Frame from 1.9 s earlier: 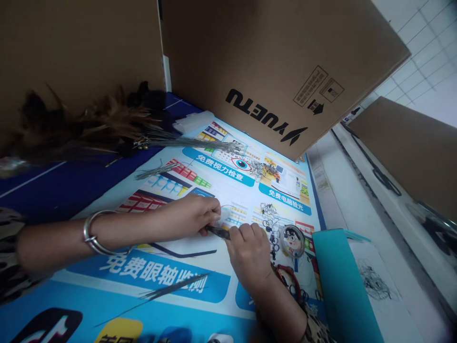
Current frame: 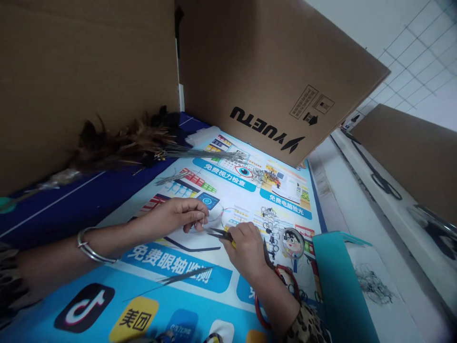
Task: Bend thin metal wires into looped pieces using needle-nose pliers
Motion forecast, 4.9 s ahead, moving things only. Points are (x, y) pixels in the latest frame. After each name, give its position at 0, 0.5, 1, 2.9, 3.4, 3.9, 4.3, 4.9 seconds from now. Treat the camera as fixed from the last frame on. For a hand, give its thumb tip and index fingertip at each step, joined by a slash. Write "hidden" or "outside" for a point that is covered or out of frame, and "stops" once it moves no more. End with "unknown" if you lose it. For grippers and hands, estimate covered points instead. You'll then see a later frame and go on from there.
thin looped metal wire: (208, 223) (207, 229) (188, 203) hidden hidden hidden (169, 208) (170, 207)
left hand: (207, 213)/(207, 218) (204, 221)/(206, 225) (186, 201)/(184, 202) unknown

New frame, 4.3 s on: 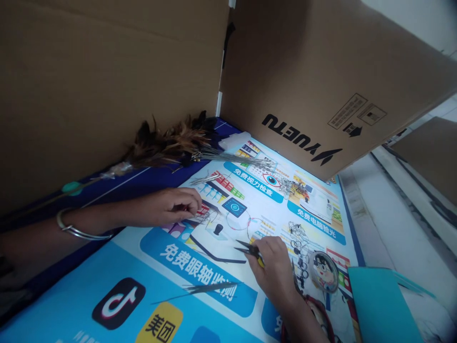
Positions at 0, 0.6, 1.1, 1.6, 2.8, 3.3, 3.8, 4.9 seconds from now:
needle-nose pliers with yellow-black handles: (254, 251) (254, 250) (254, 251) (254, 250) (254, 251) (258, 245) (259, 240) (256, 240)
thin looped metal wire: (201, 212) (203, 211) (204, 209) (205, 211) (211, 225) (225, 230) (225, 231) (223, 218)
left hand: (195, 213)/(193, 219) (197, 210)/(190, 212) (197, 205)/(197, 210) (199, 206)/(195, 211) (203, 228)/(215, 222) (218, 235)/(226, 227) (219, 237)/(226, 230) (216, 219)/(224, 214)
right hand: (250, 252)/(251, 248) (250, 253)/(252, 247) (251, 252)/(252, 247) (250, 253)/(252, 248) (249, 253)/(252, 247) (253, 249)/(257, 241) (253, 244)/(260, 239) (254, 246)/(260, 235)

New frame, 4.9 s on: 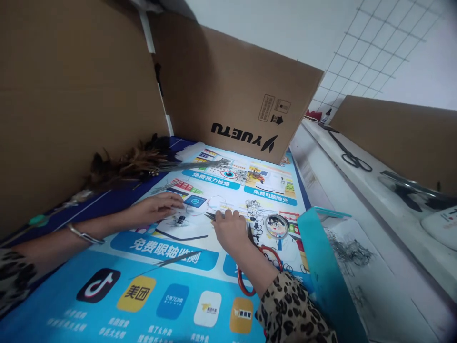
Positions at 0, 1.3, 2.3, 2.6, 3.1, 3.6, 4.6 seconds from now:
left hand: (178, 211)/(186, 208) (193, 208)/(197, 205) stops

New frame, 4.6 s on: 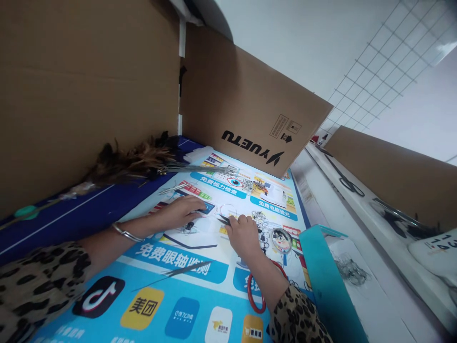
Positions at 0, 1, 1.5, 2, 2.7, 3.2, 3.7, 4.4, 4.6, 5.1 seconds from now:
left hand: (203, 215)/(207, 211) (191, 216)/(198, 212) (200, 220)/(205, 217) (195, 219)/(201, 217) (197, 216)/(194, 219) (202, 217)/(199, 220) (204, 215)/(200, 218) stops

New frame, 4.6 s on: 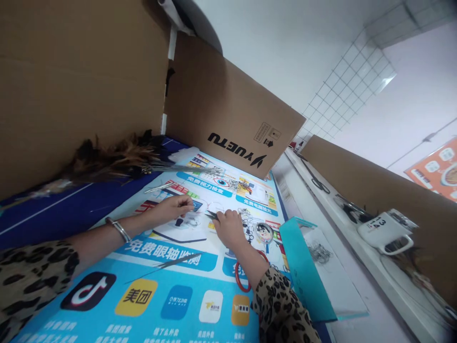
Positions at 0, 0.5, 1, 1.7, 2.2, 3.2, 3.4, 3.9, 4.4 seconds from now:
needle-nose pliers with yellow-black handles: (217, 217) (217, 217) (216, 217) (215, 220) (217, 212) (230, 202) (229, 204) (225, 206) (224, 205)
thin looped metal wire: (192, 216) (192, 216) (193, 215) (191, 216) (199, 212) (216, 205) (216, 206) (214, 210) (213, 211)
left hand: (195, 208)/(191, 210) (195, 209)/(190, 211) (194, 210)/(189, 212) (190, 210)/(189, 209) (200, 206)/(196, 207) (214, 198)/(215, 203) (215, 200)/(212, 207) (215, 204)/(211, 211) (213, 207)/(210, 211)
right hand: (215, 221)/(219, 216) (215, 221)/(219, 216) (214, 221)/(218, 216) (215, 223)/(216, 221) (210, 216)/(212, 208) (222, 202)/(224, 205) (221, 204)/(222, 206) (219, 206)/(219, 209) (217, 206)/(218, 209)

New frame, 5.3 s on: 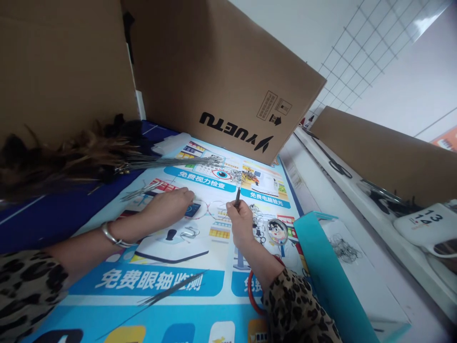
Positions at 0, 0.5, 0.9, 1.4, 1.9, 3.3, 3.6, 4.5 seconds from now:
needle-nose pliers with yellow-black handles: (237, 204) (237, 204) (237, 204) (233, 204) (230, 206) (228, 208) (231, 209) (231, 210)
thin metal wire piece: hidden (210, 198) (211, 203) (205, 195) (213, 200) (215, 209) stops
left hand: (188, 203)/(190, 206) (202, 202)/(203, 200) (203, 204)/(201, 205) (202, 196)/(199, 199) (203, 200)/(203, 202) (208, 213)/(206, 216) (209, 214)/(206, 216) (206, 213)/(210, 218)
right hand: (228, 204)/(230, 207) (228, 204)/(229, 208) (227, 205)/(228, 208) (225, 206)/(226, 209) (221, 210)/(220, 208) (221, 210)/(222, 213) stops

